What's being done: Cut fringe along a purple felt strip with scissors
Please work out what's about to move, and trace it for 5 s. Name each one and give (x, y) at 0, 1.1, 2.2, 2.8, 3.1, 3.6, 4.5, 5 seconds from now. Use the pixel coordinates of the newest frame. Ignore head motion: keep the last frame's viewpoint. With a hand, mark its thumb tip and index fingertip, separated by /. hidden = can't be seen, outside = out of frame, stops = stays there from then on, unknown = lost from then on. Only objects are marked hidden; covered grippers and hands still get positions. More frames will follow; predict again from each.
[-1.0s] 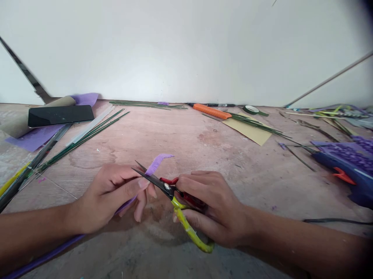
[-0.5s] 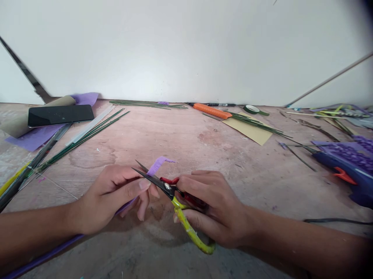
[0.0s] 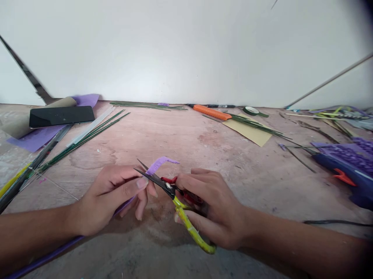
left hand: (147, 179)/(153, 196) (149, 179)/(154, 199) (148, 181)/(153, 201) (149, 181)/(157, 199) (149, 182)/(152, 202) (150, 183)/(149, 204) (149, 181)/(152, 200) (149, 179)/(157, 197)

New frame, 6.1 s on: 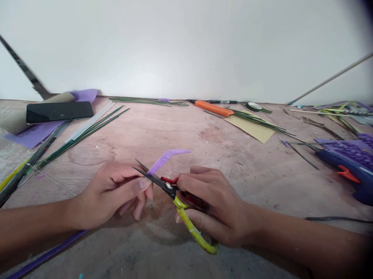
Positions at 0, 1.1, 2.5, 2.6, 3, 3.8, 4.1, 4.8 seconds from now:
left hand: (151, 178)/(149, 202) (150, 180)/(154, 197) (147, 178)/(151, 197) (147, 179)/(151, 196) (146, 175)/(154, 192) (151, 179)/(153, 199) (149, 179)/(155, 198) (149, 176)/(154, 194)

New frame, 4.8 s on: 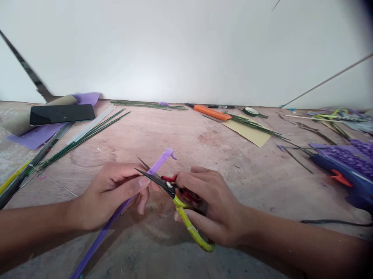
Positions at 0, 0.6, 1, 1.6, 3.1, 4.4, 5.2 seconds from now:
long purple felt strip: (124, 205) (124, 205) (125, 206) (125, 204) (129, 202) (130, 201) (132, 198)
left hand: (150, 178)/(154, 196) (151, 177)/(159, 194) (151, 181)/(155, 200) (148, 175)/(153, 198) (146, 177)/(145, 204) (147, 171)/(152, 190) (148, 175)/(149, 195)
right hand: (176, 209)/(191, 206) (175, 207)/(187, 210) (176, 209)/(189, 210) (174, 206)/(190, 206) (173, 210)/(189, 205) (170, 204)/(189, 208) (171, 208)/(190, 208)

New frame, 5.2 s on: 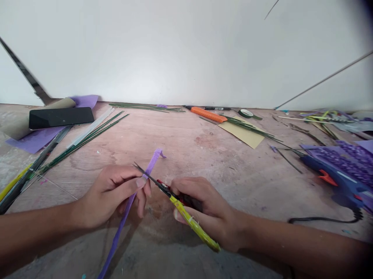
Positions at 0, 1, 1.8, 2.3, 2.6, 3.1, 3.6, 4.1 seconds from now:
left hand: (146, 179)/(147, 197) (146, 180)/(149, 198) (148, 181)/(143, 203) (147, 183)/(153, 200) (148, 183)/(150, 202) (147, 182)/(150, 199) (147, 178)/(143, 205) (147, 181)/(152, 197)
right hand: (168, 210)/(186, 209) (170, 214)/(186, 212) (168, 215)/(186, 212) (169, 216)/(185, 213) (169, 219)/(184, 214) (169, 213)/(184, 213) stops

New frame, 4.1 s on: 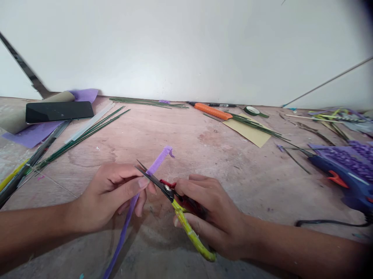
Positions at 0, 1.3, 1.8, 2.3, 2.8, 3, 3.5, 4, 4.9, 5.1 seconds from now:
left hand: (149, 179)/(154, 197) (149, 180)/(153, 196) (149, 183)/(152, 200) (149, 180)/(151, 197) (149, 181)/(152, 198) (151, 182)/(154, 199) (149, 178)/(147, 200) (148, 181)/(152, 201) (149, 179)/(148, 200) (149, 181)/(151, 201)

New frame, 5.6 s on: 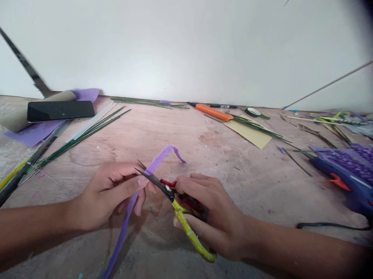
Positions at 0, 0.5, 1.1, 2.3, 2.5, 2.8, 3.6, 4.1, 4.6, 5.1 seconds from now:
left hand: (149, 177)/(146, 198) (150, 178)/(144, 203) (151, 182)/(154, 201) (148, 180)/(155, 195) (148, 179)/(154, 195) (151, 182)/(154, 199) (148, 179)/(149, 199) (150, 181)/(152, 199) (148, 181)/(152, 199) (149, 178)/(149, 200)

